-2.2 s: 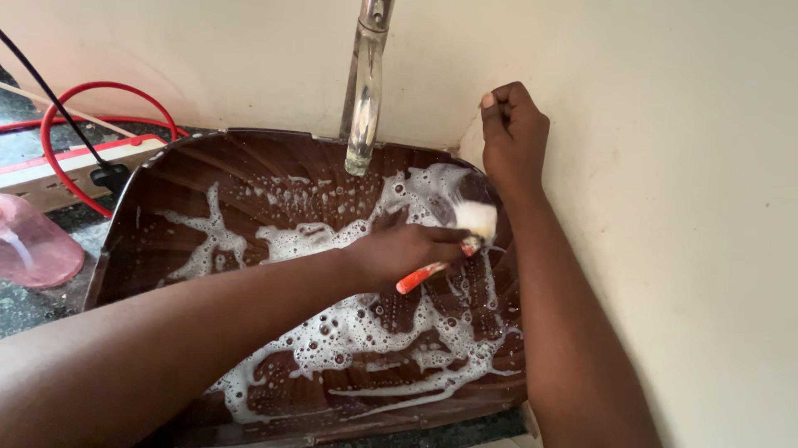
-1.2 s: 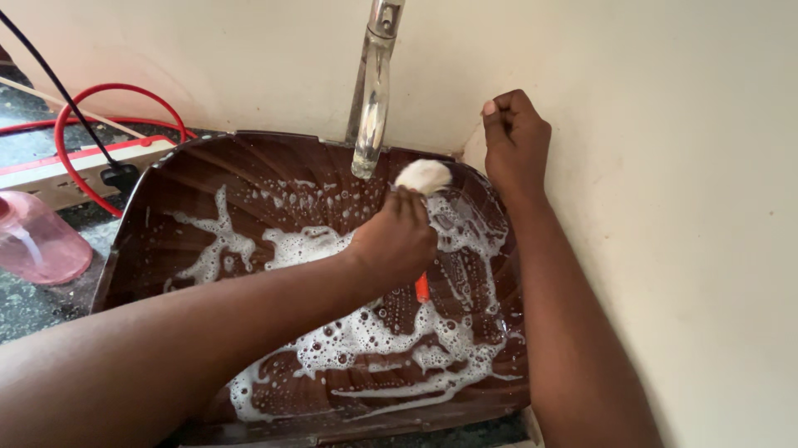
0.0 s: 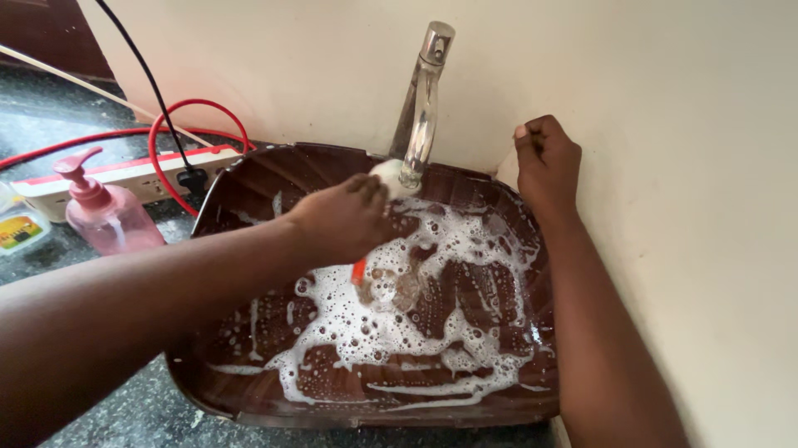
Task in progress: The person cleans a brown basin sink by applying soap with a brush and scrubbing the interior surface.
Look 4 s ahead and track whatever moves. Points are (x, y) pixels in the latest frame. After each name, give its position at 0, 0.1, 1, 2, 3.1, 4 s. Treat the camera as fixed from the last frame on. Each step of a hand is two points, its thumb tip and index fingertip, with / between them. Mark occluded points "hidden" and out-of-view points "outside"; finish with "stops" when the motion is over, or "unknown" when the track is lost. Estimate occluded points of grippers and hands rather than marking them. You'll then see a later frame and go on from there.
orange-handled brush with white bristles: (377, 217) (353, 213) (441, 233) (493, 257) (506, 339) (505, 278)
left hand: (374, 236)/(401, 211) (352, 229)/(360, 204) (447, 254)/(436, 257) (502, 268)/(505, 258) (507, 361)/(523, 363) (515, 296)/(521, 287)
right hand: (518, 127)/(522, 136) (515, 130)/(520, 138) (500, 142)/(505, 149) (510, 159)/(511, 166) (539, 203)/(528, 209) (542, 203)/(528, 203)

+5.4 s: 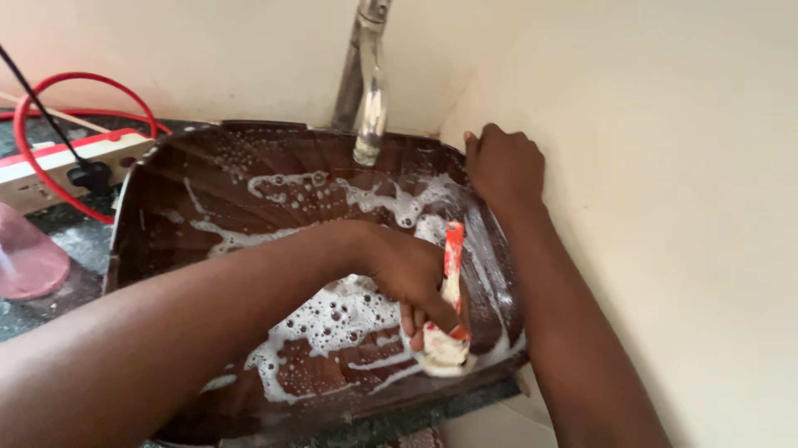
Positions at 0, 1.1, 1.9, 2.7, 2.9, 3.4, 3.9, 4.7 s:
orange-handled brush with white bristles: (450, 301) (372, 303) (166, 234) (223, 261) (285, 322) (239, 257) (205, 199) (143, 226)
left hand: (460, 335)/(452, 340) (386, 333)/(372, 327) (151, 260)/(178, 241) (217, 289)/(202, 276) (284, 360)/(255, 341) (239, 274)/(216, 272) (201, 224)/(176, 214) (132, 258)/(93, 240)
right hand: (467, 138)/(485, 151) (421, 141)/(442, 150) (422, 156)/(441, 161) (421, 158)/(440, 162) (420, 159)/(439, 162) (422, 159)/(440, 162) (428, 151)/(441, 151) (424, 146)/(445, 149)

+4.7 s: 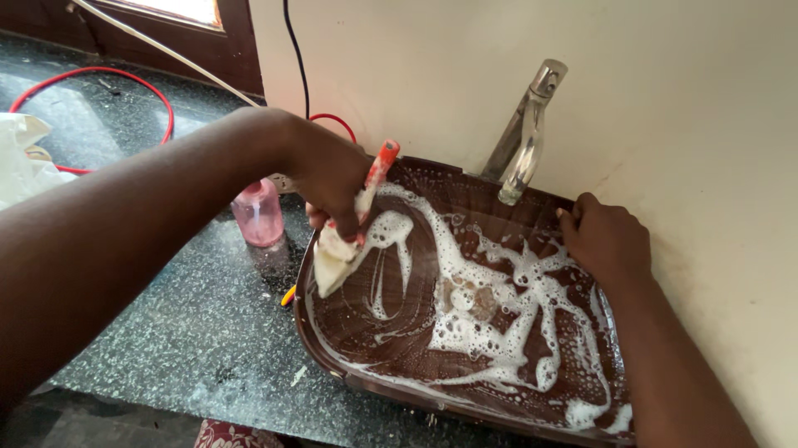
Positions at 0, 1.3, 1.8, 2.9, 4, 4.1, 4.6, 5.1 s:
orange-handled brush with white bristles: (354, 219) (419, 242) (440, 219) (419, 232) (455, 226) (460, 226) (460, 242) (468, 247)
left hand: (344, 237)/(326, 221) (426, 250)/(406, 243) (431, 222)/(420, 221) (433, 237)/(407, 238) (465, 237)/(446, 232) (471, 237)/(446, 234) (466, 267)/(472, 257) (475, 257)/(451, 262)

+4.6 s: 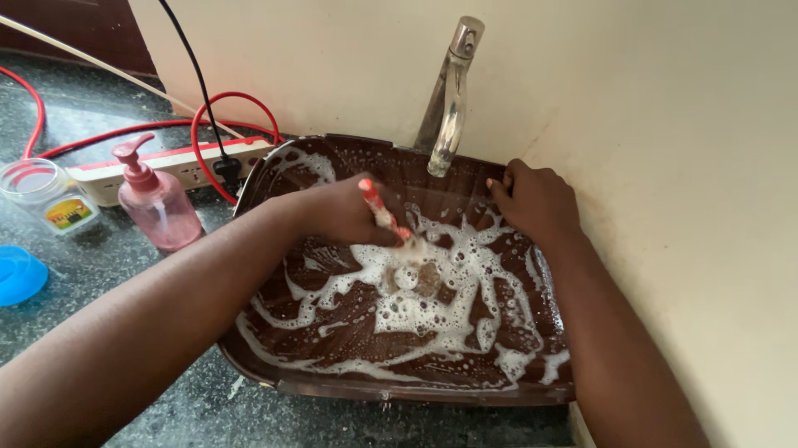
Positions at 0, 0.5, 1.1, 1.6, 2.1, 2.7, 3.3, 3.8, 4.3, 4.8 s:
orange-handled brush with white bristles: (391, 221) (402, 224) (417, 253) (406, 230) (409, 272) (420, 251) (409, 231) (410, 248) (389, 219) (393, 264)
left hand: (400, 247)/(407, 234) (410, 234)/(387, 242) (435, 274)/(432, 269) (413, 242)/(402, 237) (419, 295)/(411, 293) (434, 273)/(427, 269) (417, 241)/(405, 234) (421, 268)/(416, 262) (395, 231)/(384, 230) (400, 294)/(393, 297)

